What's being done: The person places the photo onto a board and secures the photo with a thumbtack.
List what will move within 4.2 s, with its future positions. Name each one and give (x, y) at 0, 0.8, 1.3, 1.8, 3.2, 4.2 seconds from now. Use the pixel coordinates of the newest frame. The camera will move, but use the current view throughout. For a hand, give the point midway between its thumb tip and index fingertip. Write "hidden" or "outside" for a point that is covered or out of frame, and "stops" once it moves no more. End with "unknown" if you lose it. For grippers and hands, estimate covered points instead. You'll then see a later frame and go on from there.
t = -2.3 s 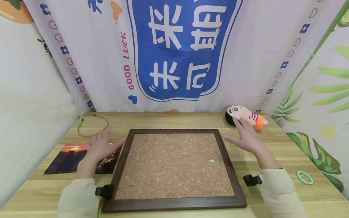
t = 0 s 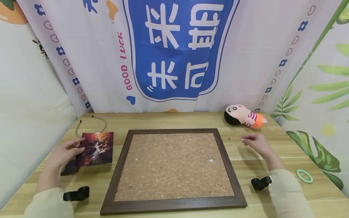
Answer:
autumn forest stream photo: hidden (138, 134) (168, 132) (191, 134) (206, 146) (206, 147)
white thumbtack: (242, 139) (234, 123) (221, 116) (210, 114) (208, 130) (204, 133)
right hand: (237, 138) (229, 123) (215, 117) (205, 114) (203, 129) (199, 132)

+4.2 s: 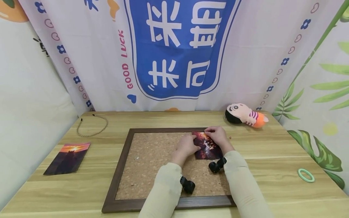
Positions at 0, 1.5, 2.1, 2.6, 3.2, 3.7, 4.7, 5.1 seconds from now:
right hand: (200, 131) (200, 132) (200, 134) (201, 131) (215, 117) (224, 121) (226, 137) (225, 138)

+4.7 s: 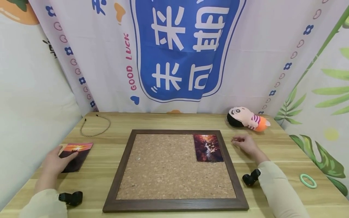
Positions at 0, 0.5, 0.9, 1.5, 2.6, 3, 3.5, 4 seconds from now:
sunset mountain photo: (75, 157) (76, 157) (86, 158) (95, 145) (141, 139) (146, 146) stops
red thumbtack: (232, 140) (231, 141) (232, 142) (235, 136) (195, 125) (176, 132) (158, 144) (158, 147)
left hand: (65, 148) (66, 153) (70, 156) (83, 141) (127, 135) (133, 141) stops
right hand: (228, 140) (226, 141) (227, 141) (230, 136) (190, 125) (171, 133) (154, 145) (153, 149)

